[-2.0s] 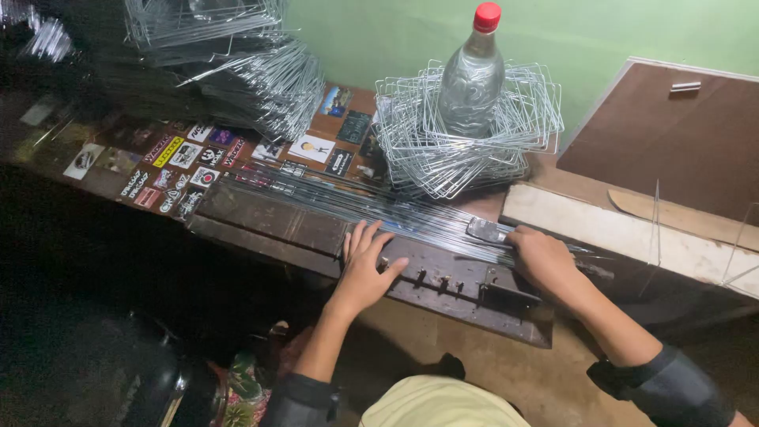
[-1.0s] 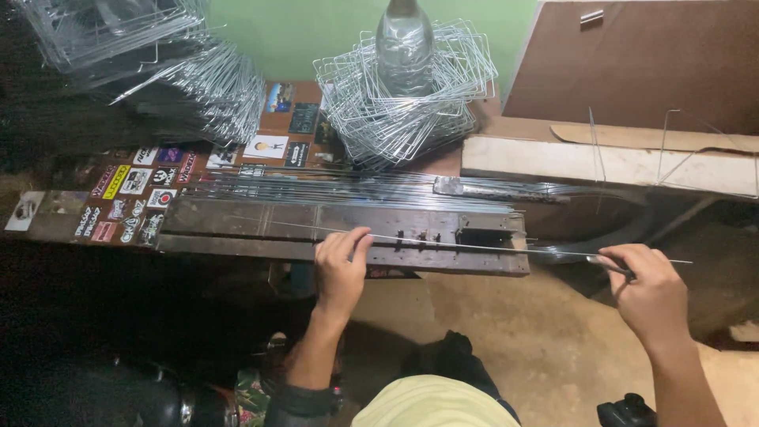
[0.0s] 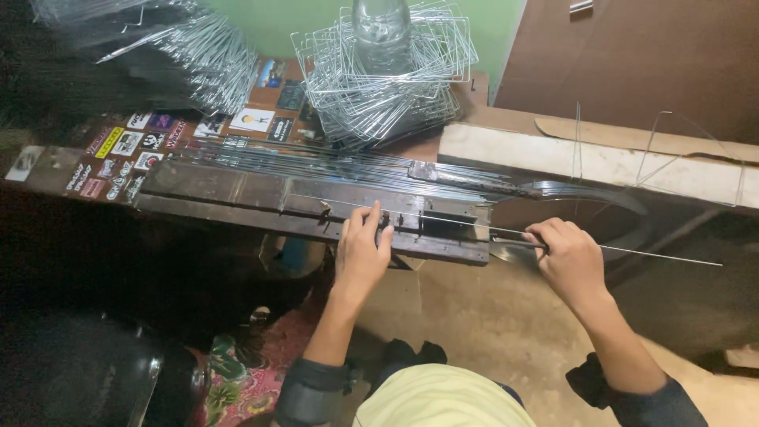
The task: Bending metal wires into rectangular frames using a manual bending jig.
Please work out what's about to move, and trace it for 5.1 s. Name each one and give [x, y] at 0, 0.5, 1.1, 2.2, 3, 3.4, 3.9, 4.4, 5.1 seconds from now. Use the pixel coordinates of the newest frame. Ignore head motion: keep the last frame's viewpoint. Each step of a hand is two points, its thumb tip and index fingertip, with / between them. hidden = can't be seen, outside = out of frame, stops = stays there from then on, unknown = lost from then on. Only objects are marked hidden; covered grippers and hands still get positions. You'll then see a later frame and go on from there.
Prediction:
thin metal wire: [504, 230] [500, 228] [499, 230] [487, 228] [479, 227] stops
metal rod bending tool: [531, 244] [533, 241] [532, 235] [529, 234] [535, 205] [511, 196] [493, 189] [503, 196] [518, 208]
left hand: [390, 230]/[378, 204] [396, 235]/[378, 202] [402, 238]/[385, 214] [398, 244]/[372, 205] [401, 253]/[374, 207] stops
right hand: [527, 235]/[532, 233] [531, 235]/[532, 231] [530, 234]/[528, 230] [517, 240]/[519, 224] [540, 204]/[565, 194] [527, 184]/[536, 186] [496, 173]/[506, 178] [520, 191]/[515, 184] [530, 214]/[536, 207]

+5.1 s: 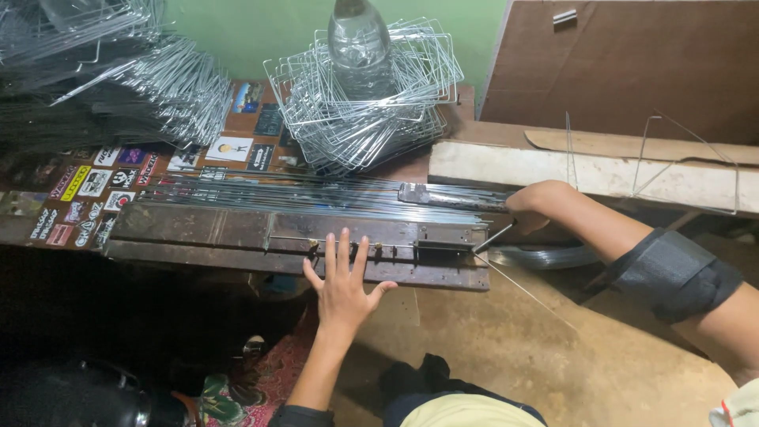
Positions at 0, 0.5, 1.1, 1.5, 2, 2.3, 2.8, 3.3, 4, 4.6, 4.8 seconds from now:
thin metal wire: [474, 253] [473, 259] [467, 266] [470, 267] [474, 263] [479, 266] [462, 235] [391, 229] [402, 238] [395, 243] [395, 242]
metal rod bending tool: [510, 227] [518, 250] [517, 262] [525, 254] [477, 329] [487, 339] [540, 328] [528, 274] [530, 246] [529, 239] [526, 238]
left hand: [396, 285]/[364, 238] [393, 282]/[363, 237] [394, 282]/[363, 238] [395, 283]/[366, 239] [389, 275]/[370, 239] [374, 259]/[366, 233] [320, 274]/[321, 268] [369, 326]/[370, 300] [356, 300]/[356, 287] [393, 275]/[391, 243] [390, 276]/[388, 243]
right hand: [523, 233]/[528, 225] [527, 264]/[552, 263] [521, 281]/[541, 293] [534, 265]/[547, 264] [466, 338]/[468, 341] [470, 342]/[466, 338] [525, 320]/[523, 308] [536, 275]/[533, 270] [528, 255]/[537, 249] [521, 252]/[533, 243] [520, 250]/[532, 243]

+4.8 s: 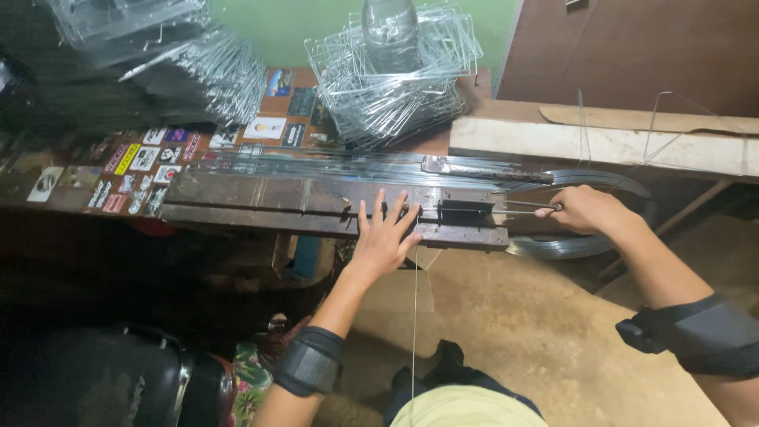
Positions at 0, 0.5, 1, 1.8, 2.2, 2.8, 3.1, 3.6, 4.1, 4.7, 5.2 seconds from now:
metal rod bending tool: [546, 205] [542, 198] [520, 191] [501, 191] [509, 196] [522, 210] [527, 222] [534, 232] [533, 245] [548, 232] [504, 281]
left hand: [419, 237]/[417, 207] [425, 251]/[417, 211] [423, 254]/[418, 212] [423, 258]/[420, 213] [418, 257]/[420, 214] [418, 259]/[422, 213] [418, 260]/[423, 214] [417, 256]/[423, 214] [415, 257]/[422, 216] [417, 261]/[421, 218] [410, 255]/[422, 219]
right hand: [540, 216]/[550, 211] [551, 196]/[560, 193] [536, 176]/[544, 179] [509, 172]/[509, 175] [519, 182]/[519, 183] [536, 204]/[542, 209] [558, 215]/[563, 204] [548, 242]/[560, 243] [543, 254]/[552, 259] [558, 237]/[569, 241] [489, 285]/[490, 296]

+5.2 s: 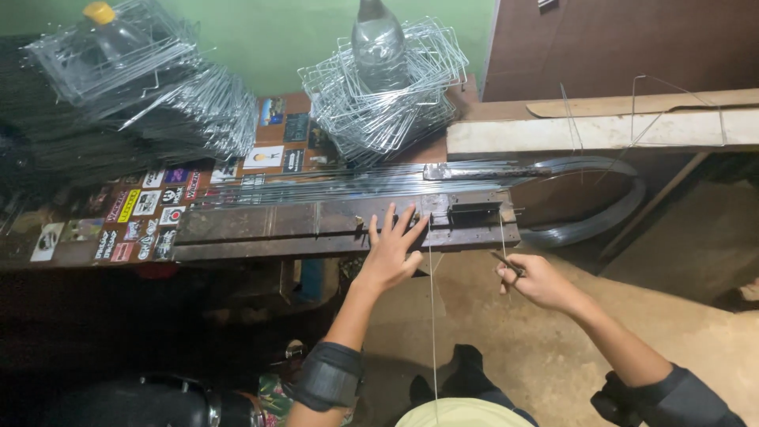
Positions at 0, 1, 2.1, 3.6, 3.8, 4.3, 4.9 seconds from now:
thin metal wire: [434, 216] [411, 239] [393, 246] [391, 239] stops
metal rod bending tool: [512, 266] [506, 255] [519, 198] [542, 190] [525, 186] [504, 182] [511, 191]
left hand: [418, 255]/[425, 218] [398, 283]/[403, 283] [394, 263]/[388, 233] [391, 258]/[390, 218] [389, 261]/[388, 217] stops
right hand: [499, 273]/[501, 283] [512, 252]/[505, 245] [508, 203]/[507, 200] [552, 184]/[555, 180] [536, 179]/[544, 176] [531, 171]/[536, 168] [534, 179]/[537, 176]

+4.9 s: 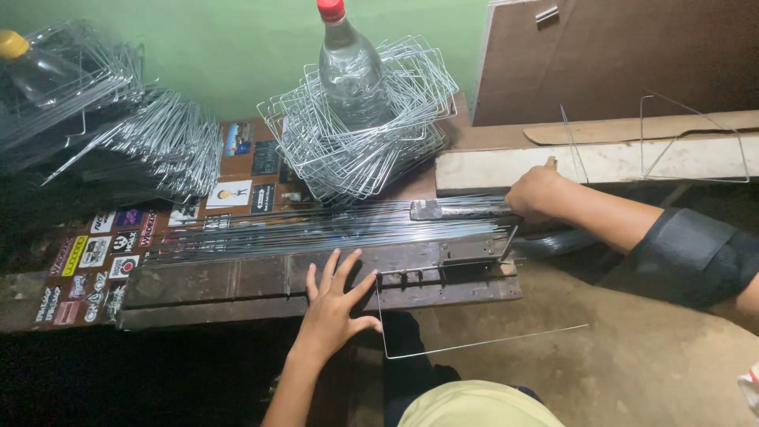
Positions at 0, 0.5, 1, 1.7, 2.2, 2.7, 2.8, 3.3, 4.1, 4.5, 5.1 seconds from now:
thin metal wire: [381, 304] [380, 302] [381, 299] [376, 298] [376, 300] [394, 295] [393, 285] [388, 304] [388, 323] stops
metal rod bending tool: [515, 230] [532, 239] [539, 253] [535, 277] [543, 275] [574, 310] [579, 300] [571, 271] [546, 264] [541, 261] [539, 251]
left hand: [380, 331]/[376, 275] [380, 331]/[376, 274] [380, 330]/[377, 272] [376, 330]/[374, 272] [374, 330]/[372, 275] [386, 300]/[379, 271] [379, 289]/[384, 275] [377, 292]/[385, 295] [386, 318]/[388, 300] [388, 318]/[389, 298] [377, 307]/[368, 285]
right hand: [540, 218]/[543, 214] [561, 237]/[566, 230] [557, 264]/[571, 260] [555, 298]/[570, 305] [541, 291]/[556, 290] [570, 297]/[569, 290] [584, 282]/[580, 278] [561, 258]/[571, 257] [548, 264]/[548, 256] [543, 260]/[545, 254] [524, 261]/[541, 254]

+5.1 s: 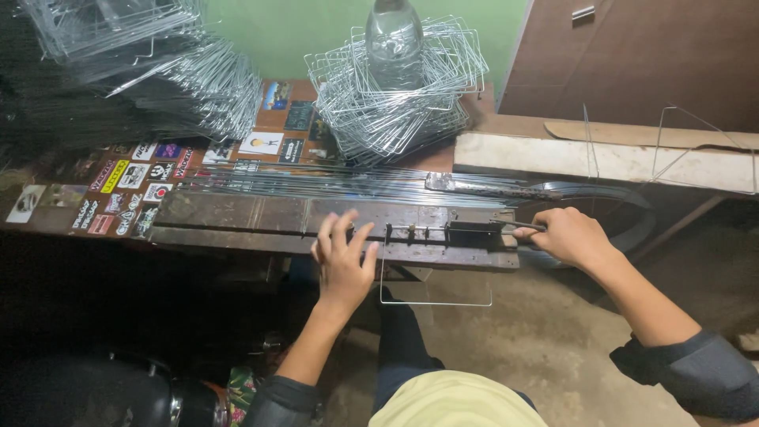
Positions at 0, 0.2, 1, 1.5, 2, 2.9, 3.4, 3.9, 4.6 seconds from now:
metal rod bending tool: [533, 227] [533, 228] [543, 213] [551, 219] [527, 212] [513, 211] [526, 219] [535, 239] [538, 254]
left hand: [375, 247]/[371, 227] [391, 252]/[386, 227] [388, 252]/[384, 227] [385, 249]/[382, 229] stops
right hand: [517, 233]/[534, 232] [520, 236]/[536, 235] [537, 229]/[550, 222] [553, 219]/[581, 216] [540, 201]/[555, 201] [535, 194]/[535, 191] [541, 220]/[547, 213] [552, 248]/[566, 244] [550, 265]/[568, 268]

